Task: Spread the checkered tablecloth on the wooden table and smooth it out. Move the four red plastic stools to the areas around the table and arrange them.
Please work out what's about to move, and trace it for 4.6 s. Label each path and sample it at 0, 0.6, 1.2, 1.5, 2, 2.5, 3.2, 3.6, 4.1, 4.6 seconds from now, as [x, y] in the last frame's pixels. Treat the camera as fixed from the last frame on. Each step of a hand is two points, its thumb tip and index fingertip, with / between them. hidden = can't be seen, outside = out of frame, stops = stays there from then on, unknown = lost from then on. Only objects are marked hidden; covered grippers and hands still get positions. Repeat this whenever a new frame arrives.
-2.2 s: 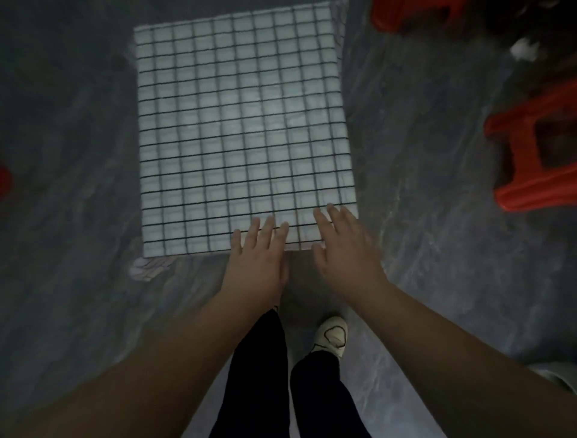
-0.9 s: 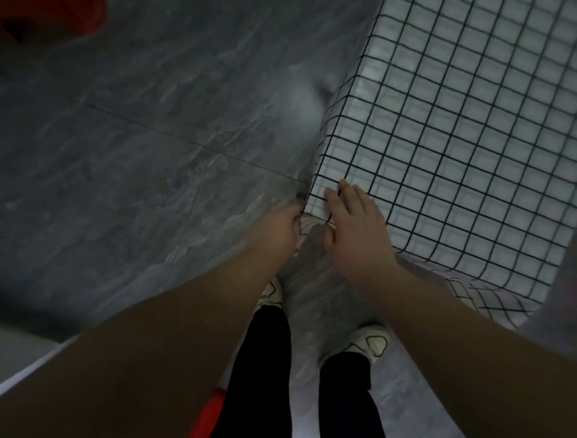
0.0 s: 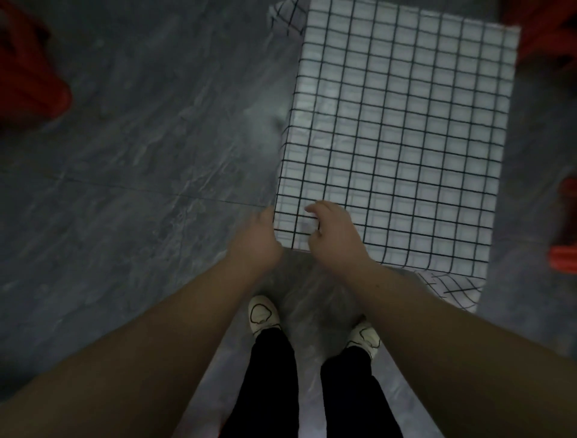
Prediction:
white checkered tablecloth: [397, 140] [389, 135] [389, 136] [387, 143] [390, 147] stops
left hand: [282, 238]/[276, 212] [358, 218]/[361, 205] [369, 158]/[373, 146] [369, 116]/[367, 108] [354, 84]/[359, 71] [337, 70]/[342, 50] [355, 67]/[344, 30] outside unknown
right hand: [317, 234]/[309, 210] [394, 225]/[387, 206] [417, 158]/[411, 140] [421, 118]/[417, 106] [449, 90]/[445, 70] [466, 79]/[461, 62] [477, 90]/[493, 52] outside unknown

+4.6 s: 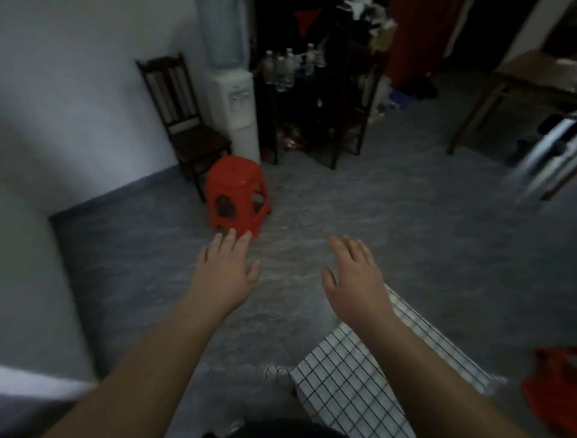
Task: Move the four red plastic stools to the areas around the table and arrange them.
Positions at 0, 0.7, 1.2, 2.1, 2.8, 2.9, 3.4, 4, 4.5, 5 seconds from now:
plain red plastic stool: [236, 188] [236, 188] [236, 188] [236, 188] [236, 188] [236, 188] [239, 189] [238, 138] [230, 82] [251, 94]
left hand: [256, 261]/[246, 229] [103, 270]/[76, 247] [55, 216]/[41, 198] [172, 118]/[168, 109] [206, 131]/[208, 129] [211, 139]/[213, 137] [227, 166]/[220, 160] [221, 112]/[216, 103] [205, 54]/[206, 44] [228, 60]/[234, 49]
right hand: [325, 266]/[336, 234] [167, 245]/[171, 213] [107, 199]/[116, 175] [199, 119]/[207, 110] [232, 133]/[243, 131] [237, 142]/[247, 141] [242, 169]/[258, 169] [233, 115]/[253, 110] [218, 60]/[238, 52] [237, 69]/[259, 68]

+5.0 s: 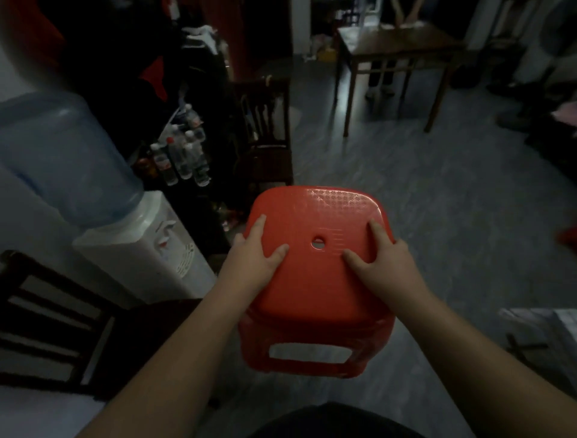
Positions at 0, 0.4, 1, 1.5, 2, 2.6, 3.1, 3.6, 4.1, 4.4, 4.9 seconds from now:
plain red plastic stool: [317, 253] [484, 272] outside outside [542, 408] [533, 412] stops
left hand: [286, 242]/[261, 210] [474, 251]/[447, 213] outside outside [540, 381]/[553, 358] [560, 369]/[573, 354] outside outside unknown
right hand: [344, 250]/[373, 217] [547, 281]/outside outside outside [573, 430]/outside outside outside outside unknown

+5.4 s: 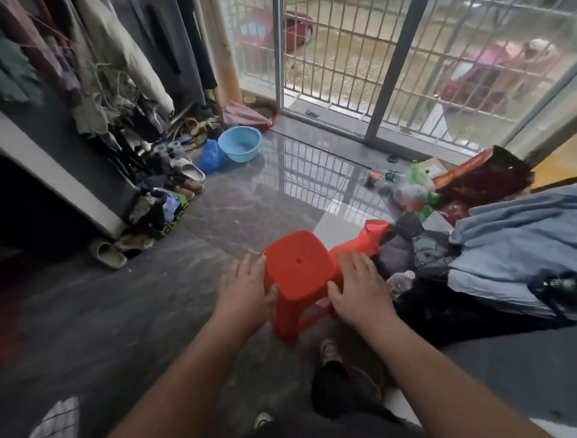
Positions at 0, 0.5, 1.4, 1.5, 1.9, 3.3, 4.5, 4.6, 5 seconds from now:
plain red plastic stool: [298, 269] [298, 269] [286, 270] [277, 264] [207, 232] [40, 400] [152, 413] [155, 411] [156, 406]
left hand: [275, 281]/[260, 250] [288, 244]/[273, 233] [270, 261]/[244, 252] [260, 255]/[233, 245] [171, 233]/[135, 223] outside [141, 426]/outside [144, 425]/outside [140, 424]/outside
right hand: [330, 278]/[341, 246] [322, 240]/[326, 224] [296, 248]/[309, 233] [287, 241]/[300, 226] [224, 204]/[224, 167] outside [123, 400]/[82, 416] [125, 399]/[87, 415] [109, 397]/[98, 408]

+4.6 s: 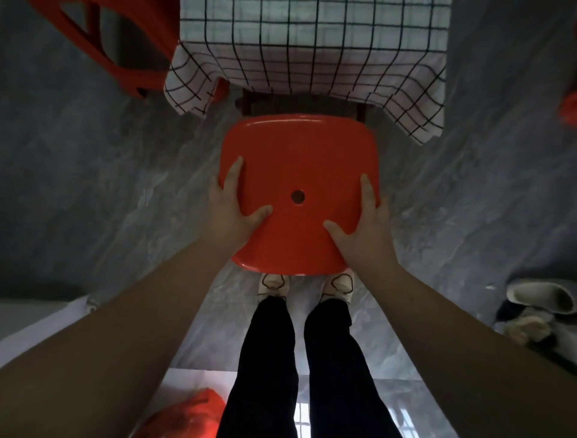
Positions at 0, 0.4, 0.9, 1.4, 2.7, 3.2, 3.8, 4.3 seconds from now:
left hand: [270, 205]/[237, 155] [261, 217]/[245, 173] unknown
right hand: [326, 217]/[369, 171] [345, 221]/[357, 190] unknown

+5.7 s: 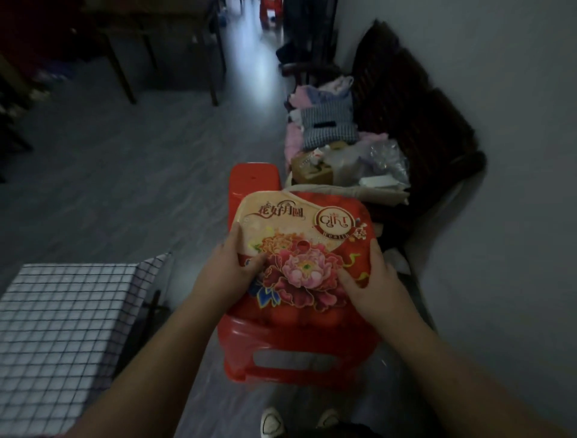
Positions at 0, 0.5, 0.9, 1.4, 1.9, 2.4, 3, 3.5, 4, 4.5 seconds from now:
red stool with floral printed seat: [303, 251] [252, 214] [219, 194] [152, 239] [131, 304] [178, 335] [190, 341] stops
left hand: [265, 254]/[235, 221] [212, 227]/[169, 198] [201, 196]/[146, 183] [147, 242]/[76, 265] [108, 323]/[41, 357] [162, 349]/[127, 366] [178, 358]/[150, 372] [112, 345]/[80, 364] [101, 281]/[51, 289] [165, 167]/[140, 167]
right hand: [338, 269]/[375, 236] [289, 218]/[316, 177] [265, 173]/[275, 140] [193, 197]/[181, 162] [141, 265]/[119, 233] [177, 306]/[155, 286] [191, 319]/[171, 303] [140, 283]/[128, 280] [146, 232]/[119, 213] [203, 150]/[192, 136]

